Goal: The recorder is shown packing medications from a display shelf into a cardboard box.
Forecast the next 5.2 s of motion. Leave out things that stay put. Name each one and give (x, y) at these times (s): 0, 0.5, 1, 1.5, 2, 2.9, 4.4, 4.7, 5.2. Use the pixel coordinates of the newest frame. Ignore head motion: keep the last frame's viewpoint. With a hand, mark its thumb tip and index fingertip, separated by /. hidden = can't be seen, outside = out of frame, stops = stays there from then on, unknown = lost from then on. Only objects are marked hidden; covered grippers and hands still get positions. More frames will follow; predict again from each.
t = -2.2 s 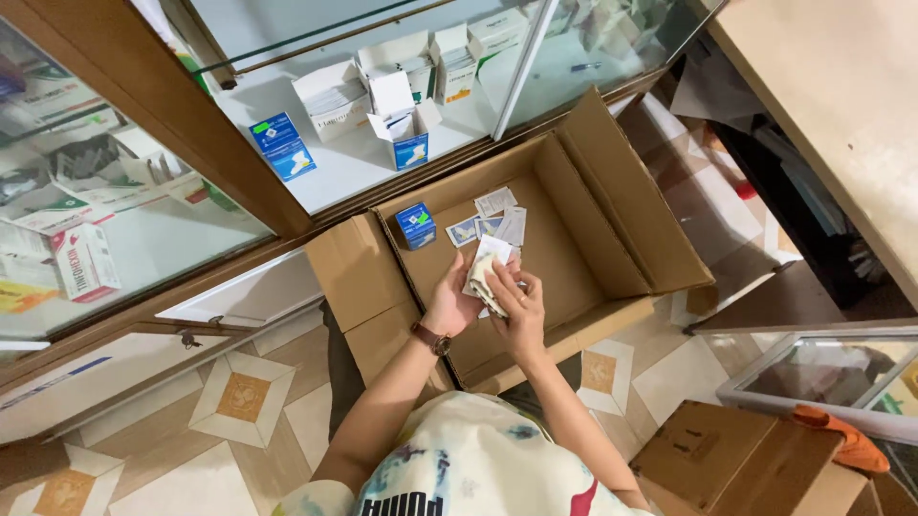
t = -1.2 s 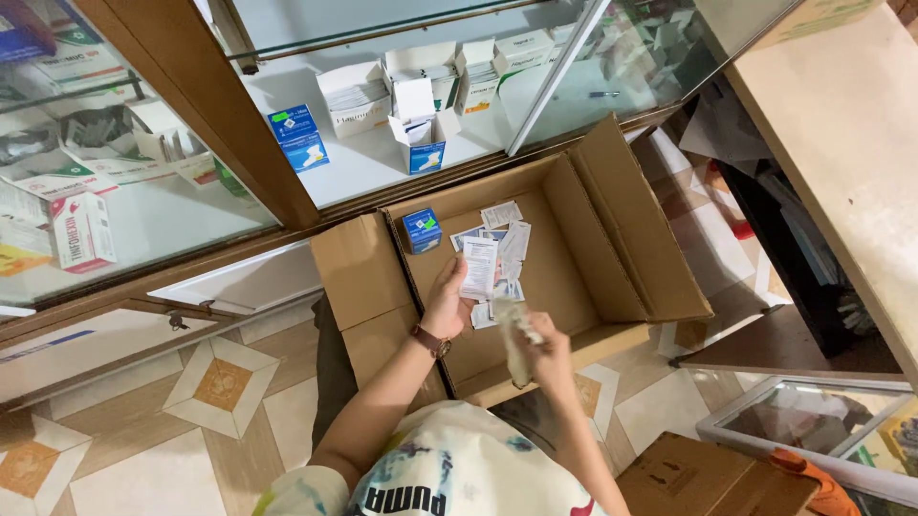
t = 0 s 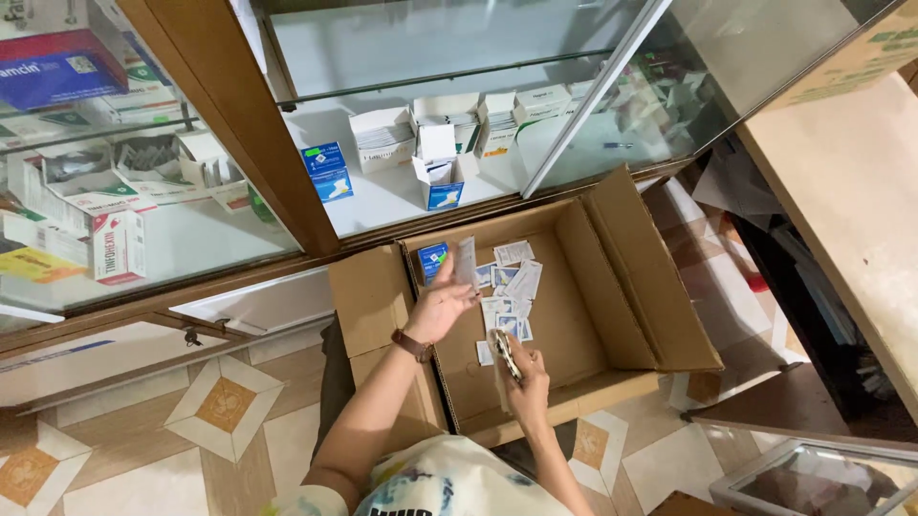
cream cloth with dark patterned edge: (503, 361) (504, 367) (504, 364) (500, 366) (501, 367) (534, 359) (499, 364) (494, 322) (467, 356)
blue and white sachet: (465, 262) (443, 206) (441, 148) (440, 161) (437, 171) hidden hidden hidden hidden
left hand: (462, 281)/(462, 241) (452, 232)/(434, 190) (426, 146)/(424, 140) (421, 147)/(423, 148) (423, 159)/(424, 160) (493, 313)/(496, 304) (451, 296)/(485, 290) (459, 298)/(497, 297) (435, 282)/(478, 269)
right hand: (501, 362)/(505, 336) (505, 365)/(511, 347) (504, 366)/(511, 347) (501, 367)/(509, 349) (498, 366)/(507, 348) (539, 359)/(539, 353) (503, 356)/(500, 347) (491, 340)/(498, 317) (478, 381)/(466, 346)

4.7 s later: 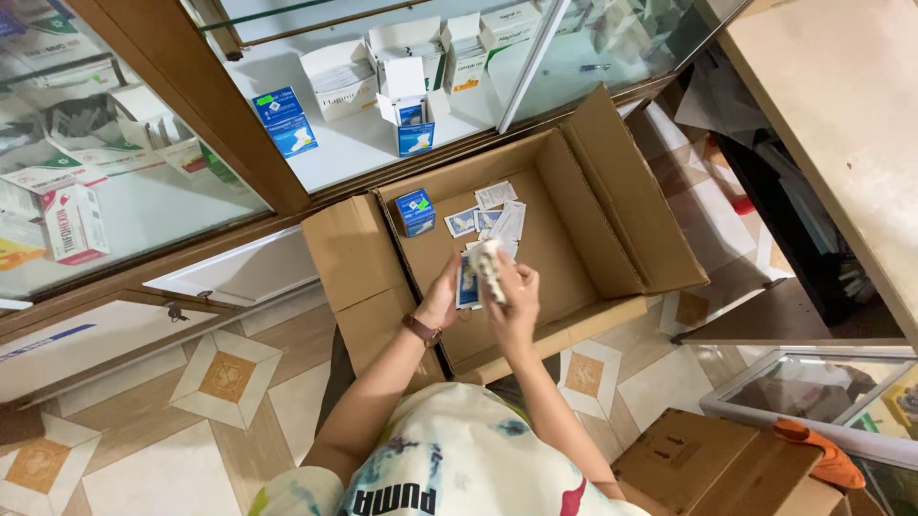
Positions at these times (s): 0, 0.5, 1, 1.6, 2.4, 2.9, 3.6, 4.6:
cream cloth with dark patterned edge: (489, 269) (464, 306) (508, 297) (477, 272) (479, 318) (503, 328) stops
blue and white sachet: (468, 282) (455, 259) (461, 266) (466, 286) (462, 252) (436, 214) (417, 100) hidden
left hand: (451, 249)/(490, 246) (424, 234)/(468, 217) (454, 245)/(473, 227) (457, 253)/(483, 229) (459, 244)/(475, 223) (438, 222)/(428, 193) (402, 102)/(417, 93) (422, 92)/(419, 98)
right hand: (487, 288)/(493, 264) (477, 330)/(462, 296) (511, 293)/(511, 278) (479, 288)/(480, 257) (481, 335)/(476, 305) (503, 327)/(506, 309) stops

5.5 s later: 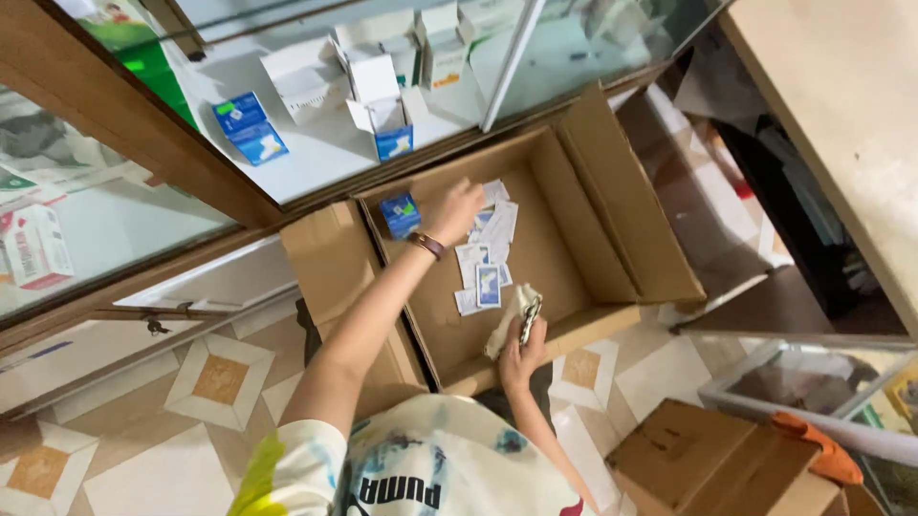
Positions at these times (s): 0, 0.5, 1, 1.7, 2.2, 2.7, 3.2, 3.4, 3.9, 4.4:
cream cloth with dark patterned edge: (515, 320) (514, 311) (507, 304) (498, 298) (470, 273) (485, 324) (475, 278) (460, 271) (457, 315) (476, 316)
blue and white sachet: (488, 284) (489, 284) (491, 279) (465, 278) (455, 293) (446, 261) (452, 280) (442, 283) (431, 258) (456, 260)
left hand: (475, 204)/(475, 204) (484, 289)/(481, 258) (490, 271)/(493, 270) (458, 279)/(478, 249) (452, 261)/(477, 237) (432, 250)/(464, 232) (448, 258)/(482, 245) (434, 249)/(482, 234) (408, 236)/(448, 215) (448, 243)/(450, 236)
right hand: (515, 319)/(520, 314) (517, 312)/(523, 304) (509, 302)/(517, 290) (496, 295)/(501, 279) (472, 297)/(475, 267) (489, 335)/(484, 310) (471, 286)/(483, 255) (462, 288)/(464, 260) (467, 334)/(458, 299) (472, 318)/(476, 290)

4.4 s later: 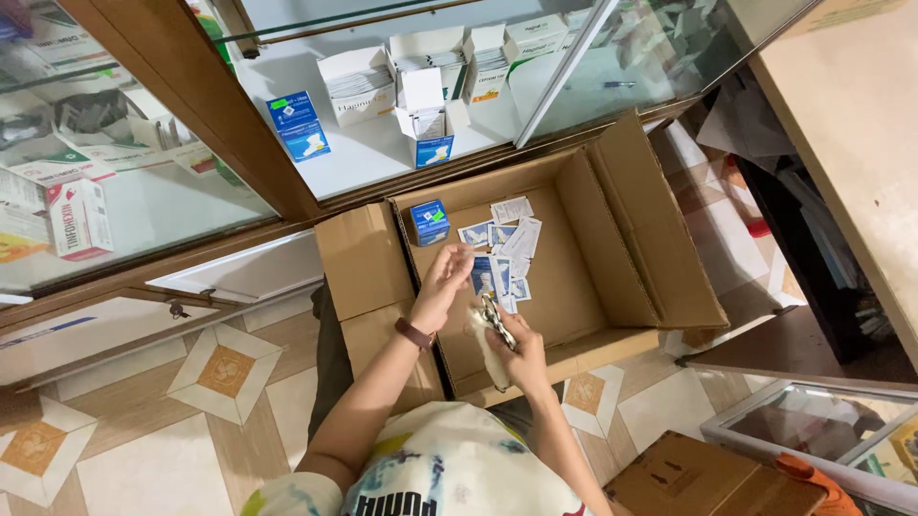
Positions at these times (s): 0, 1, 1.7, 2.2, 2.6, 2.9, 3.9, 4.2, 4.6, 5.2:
cream cloth with dark patterned edge: (492, 333) (491, 334) (516, 338) (517, 338) (538, 331) (535, 331) (532, 300) (510, 277) (485, 304) (482, 293)
blue and white sachet: (482, 275) (479, 283) (428, 123) (445, 135) hidden hidden hidden hidden hidden hidden
blue and white sachet: hidden hidden (491, 314) (491, 314) (491, 314) (503, 310) (503, 287) (493, 296) (473, 307) (469, 307)
left hand: (469, 259)/(471, 252) (476, 263)/(472, 250) (417, 105)/(424, 104) (434, 119)/(442, 118) (491, 274)/(493, 272) (495, 302)/(498, 290) (488, 273)/(511, 257) (487, 270)/(511, 261) (474, 268)/(494, 245) (466, 277)/(486, 254)
right hand: (488, 335)/(493, 307) (492, 339)/(493, 312) (518, 335)/(526, 321) (520, 336)/(528, 320) (540, 330)/(546, 322) (539, 329)/(543, 325) (531, 301)/(548, 282) (505, 299)/(512, 271) (490, 327)/(488, 295) (483, 308)/(485, 280)

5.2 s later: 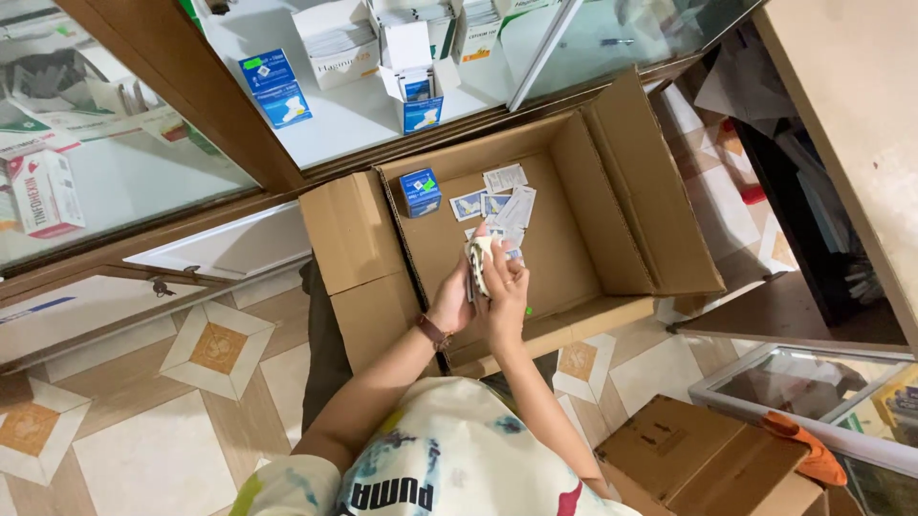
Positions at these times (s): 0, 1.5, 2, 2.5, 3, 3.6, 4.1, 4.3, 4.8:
cream cloth with dark patterned edge: (480, 264) (458, 298) (482, 323) (494, 320) (506, 317) (513, 317) (512, 309) (516, 308) (524, 304)
blue and white sachet: (469, 278) (456, 246) (479, 254) (496, 250) (431, 146) (424, 71) hidden hidden hidden
left hand: (464, 248)/(484, 224) (434, 234)/(477, 214) (475, 246)/(465, 205) (452, 280)/(481, 251) (406, 152)/(403, 137) (407, 66)/(408, 52) (408, 85)/(413, 78) (438, 105)/(441, 94) (488, 259)/(480, 222)
right hand: (481, 280)/(483, 251) (465, 313)/(461, 282) (478, 316)/(477, 287) (496, 307)/(494, 286) (507, 304)/(508, 287) (518, 306)/(523, 293) (516, 301)/(521, 289) (523, 304)/(527, 298) (534, 302)/(539, 300)

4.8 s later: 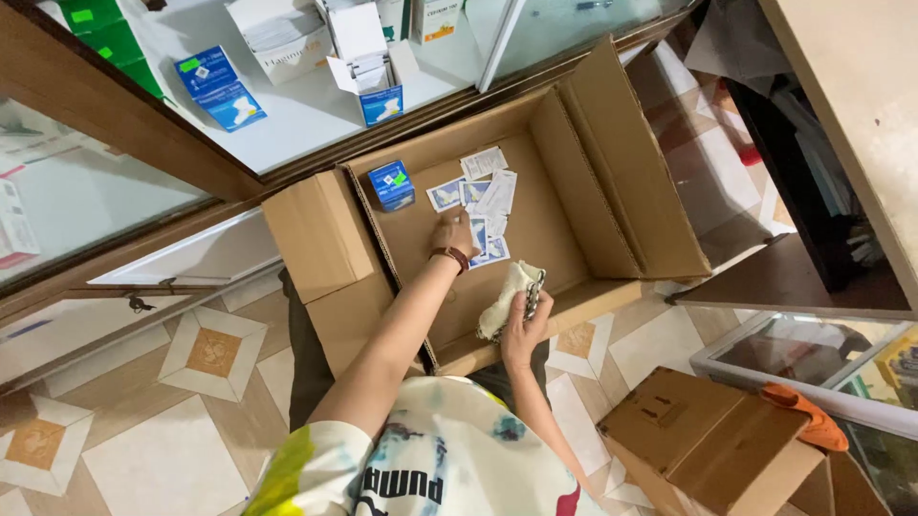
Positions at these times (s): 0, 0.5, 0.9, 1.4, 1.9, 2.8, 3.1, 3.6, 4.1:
cream cloth with dark patterned edge: (512, 297) (508, 298) (510, 298) (485, 280) (518, 279) (499, 316) (498, 281) (450, 249) (455, 296)
blue and white sachet: (468, 239) (468, 243) (482, 242) (467, 291) (466, 275) (452, 249) (446, 253) (429, 260) (427, 244)
left hand: (477, 248)/(466, 210) (457, 257)/(463, 218) (470, 241)/(465, 228) (463, 248)/(485, 253) (458, 254)/(485, 234) (452, 239)/(445, 201) (450, 240)/(440, 203) (417, 230)/(460, 206) (398, 219)/(439, 194)
right hand: (522, 294)/(528, 292) (516, 294)/(524, 290) (517, 293)/(524, 289) (487, 297)/(494, 277) (513, 278)/(525, 265) (494, 309)/(493, 298) (497, 277)/(501, 257) (456, 273)/(446, 236) (469, 316)/(453, 282)

